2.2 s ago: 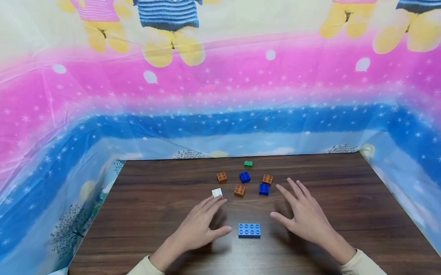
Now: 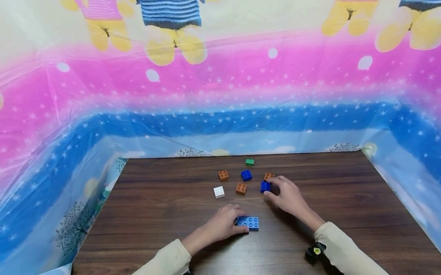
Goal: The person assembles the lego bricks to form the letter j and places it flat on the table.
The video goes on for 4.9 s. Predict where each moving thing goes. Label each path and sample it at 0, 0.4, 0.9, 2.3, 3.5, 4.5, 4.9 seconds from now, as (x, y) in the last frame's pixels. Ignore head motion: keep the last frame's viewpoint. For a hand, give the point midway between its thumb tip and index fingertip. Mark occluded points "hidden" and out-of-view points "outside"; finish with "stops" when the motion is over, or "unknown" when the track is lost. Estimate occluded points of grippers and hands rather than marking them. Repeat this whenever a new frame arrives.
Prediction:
light blue long brick: (248, 223) (247, 218) (246, 213) (246, 207) stops
dark blue square brick: (266, 186) (266, 186) (266, 187) (265, 188) (257, 203) stops
left hand: (243, 219) (243, 214) (242, 209) (242, 203) stops
right hand: (259, 184) (258, 183) (258, 184) (257, 186) (250, 199) stops

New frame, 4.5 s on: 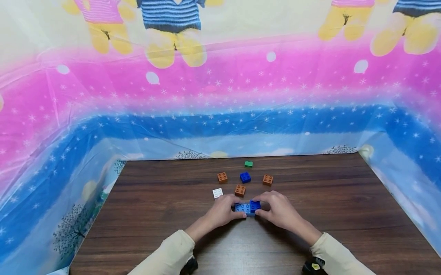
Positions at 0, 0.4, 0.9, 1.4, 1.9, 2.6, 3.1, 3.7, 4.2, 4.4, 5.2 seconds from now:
left hand: (241, 205) (242, 205) (242, 205) (242, 205) (241, 205) (241, 205) (239, 202) (223, 190) (217, 190) stops

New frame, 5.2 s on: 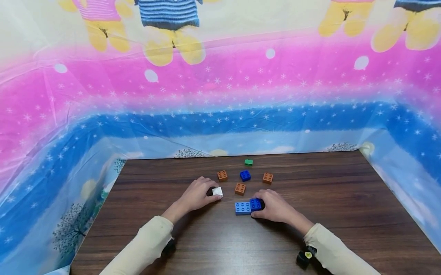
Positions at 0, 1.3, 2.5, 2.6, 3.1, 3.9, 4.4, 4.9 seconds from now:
white square brick: (217, 192) (230, 201) (234, 203) stops
left hand: (216, 189) (229, 199) (233, 202) stops

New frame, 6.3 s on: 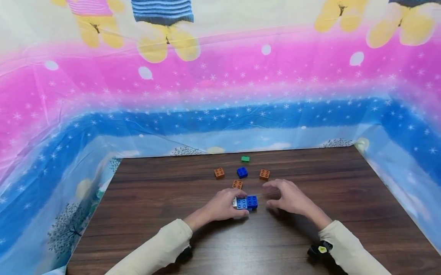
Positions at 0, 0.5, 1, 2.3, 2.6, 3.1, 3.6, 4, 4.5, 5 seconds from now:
orange square brick: (265, 174) (265, 174) (265, 174) (265, 174) (264, 174) (262, 176) (258, 184) (255, 192) (254, 197) (253, 198)
right hand: (258, 191) (263, 178) (260, 171) (259, 172) (258, 172) (255, 175) (251, 182) (248, 190) (246, 195) (246, 196)

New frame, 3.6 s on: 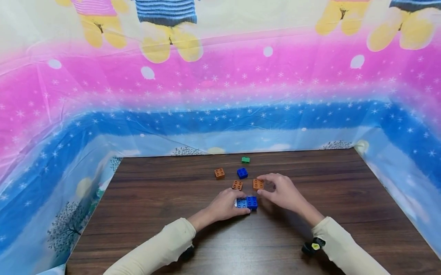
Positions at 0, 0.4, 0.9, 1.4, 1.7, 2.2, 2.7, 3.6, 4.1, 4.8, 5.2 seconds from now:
orange square brick: (258, 184) (255, 193) (254, 198) stops
right hand: (251, 183) (249, 191) (247, 195) (246, 197) (246, 197) (246, 197) (246, 198) (248, 187) (245, 179) (237, 182) (234, 182)

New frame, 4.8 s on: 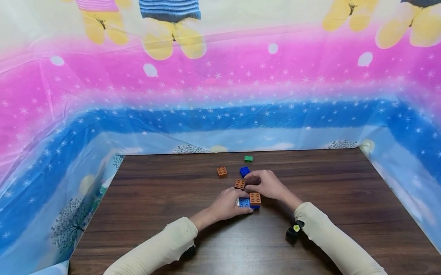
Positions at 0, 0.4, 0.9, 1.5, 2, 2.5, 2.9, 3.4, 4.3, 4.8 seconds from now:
orange square brick: (240, 184) (240, 184) (239, 184) (240, 184) (244, 180) (247, 177) (250, 178) (253, 182) (255, 192) (256, 194)
right hand: (239, 181) (237, 181) (236, 181) (236, 181) (239, 177) (242, 176) (245, 176) (247, 180) (250, 190) (250, 192)

